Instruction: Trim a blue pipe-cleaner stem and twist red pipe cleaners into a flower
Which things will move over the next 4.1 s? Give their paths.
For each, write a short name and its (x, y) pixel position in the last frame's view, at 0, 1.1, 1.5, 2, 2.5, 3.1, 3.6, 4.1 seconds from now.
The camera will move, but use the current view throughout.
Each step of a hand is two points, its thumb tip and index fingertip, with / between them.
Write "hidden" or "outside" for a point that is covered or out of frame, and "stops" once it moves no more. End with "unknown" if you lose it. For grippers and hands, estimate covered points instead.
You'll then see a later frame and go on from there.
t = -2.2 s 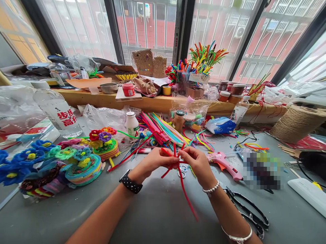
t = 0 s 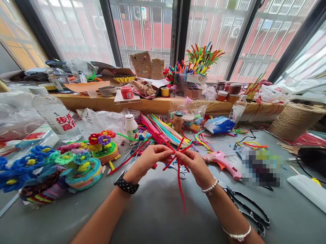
red pipe-cleaner flower: (177, 155) (179, 152) (173, 160) (169, 168) (178, 155) (177, 155) (176, 156) (178, 153)
left hand: (173, 152)/(173, 156) (167, 143)/(168, 146) (171, 148)/(169, 153) (173, 153)/(172, 155) (175, 153)/(173, 158) (172, 149)/(170, 153) (174, 155)/(174, 155) (166, 143)/(167, 141)
right hand: (177, 153)/(175, 157) (180, 150)/(178, 151) (172, 160)/(172, 161) (168, 170)/(168, 171) (178, 153)/(179, 155) (177, 154)/(179, 155) (176, 155)/(177, 157) (179, 152)/(180, 153)

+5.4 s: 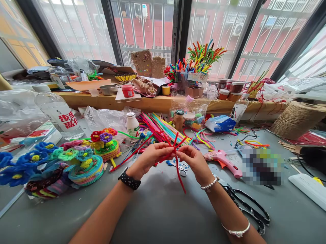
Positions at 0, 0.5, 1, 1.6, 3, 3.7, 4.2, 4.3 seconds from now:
right hand: (177, 152)/(178, 153) (178, 154)/(178, 151) (181, 153)/(180, 152) (181, 150)/(182, 150) (182, 154)/(175, 148) (180, 152)/(177, 145) (179, 151)/(177, 154) (180, 149)/(177, 153)

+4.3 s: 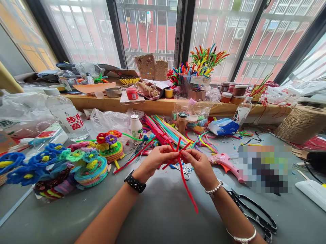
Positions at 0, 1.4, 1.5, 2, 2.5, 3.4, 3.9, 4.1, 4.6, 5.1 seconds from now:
right hand: (184, 152)/(181, 156) (186, 155)/(182, 155) (184, 155)/(181, 155) (181, 157)/(178, 158) (186, 159)/(179, 154) (183, 159)/(184, 162) (185, 154)/(183, 158) stops

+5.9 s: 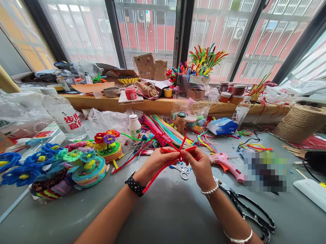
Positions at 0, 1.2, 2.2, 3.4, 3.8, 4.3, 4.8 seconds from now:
right hand: (183, 152)/(183, 155) (190, 147)/(189, 148) (190, 160)/(182, 153) (187, 156)/(187, 161) (193, 154)/(190, 152) (190, 161)/(184, 158) (187, 159)/(187, 161)

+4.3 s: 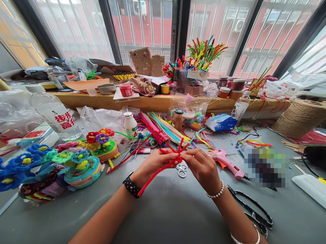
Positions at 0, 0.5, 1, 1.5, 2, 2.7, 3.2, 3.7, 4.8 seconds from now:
red pipe-cleaner flower: (178, 155) (179, 155) (178, 154) (178, 157) (177, 158) (183, 158) (182, 156) (181, 154) (185, 151)
left hand: (179, 154)/(177, 159) (182, 156)/(179, 158) (179, 152)/(177, 157) (180, 156)/(178, 161) (180, 157)/(177, 162) (179, 161)/(182, 162) (184, 156)/(181, 159) (182, 154)/(179, 157) (180, 154)/(183, 149)
right hand: (186, 159)/(180, 156) (183, 157)/(183, 159) (187, 153)/(183, 156) (188, 159)/(179, 157) (186, 159)/(181, 158) (184, 158)/(183, 158) (186, 154)/(186, 161) (184, 155)/(183, 159) (189, 149)/(187, 154)

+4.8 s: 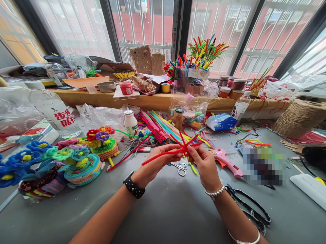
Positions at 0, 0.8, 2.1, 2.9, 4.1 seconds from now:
red pipe-cleaner flower: (185, 149) (179, 152) stops
left hand: (180, 153)/(184, 147) (181, 153)/(182, 154) (181, 152)/(185, 157) (179, 150)/(174, 146) (179, 150)/(175, 147)
right hand: (189, 148)/(187, 153) (185, 152)/(183, 153) (189, 152)/(191, 152) (188, 152)/(187, 144) (186, 153)/(185, 153)

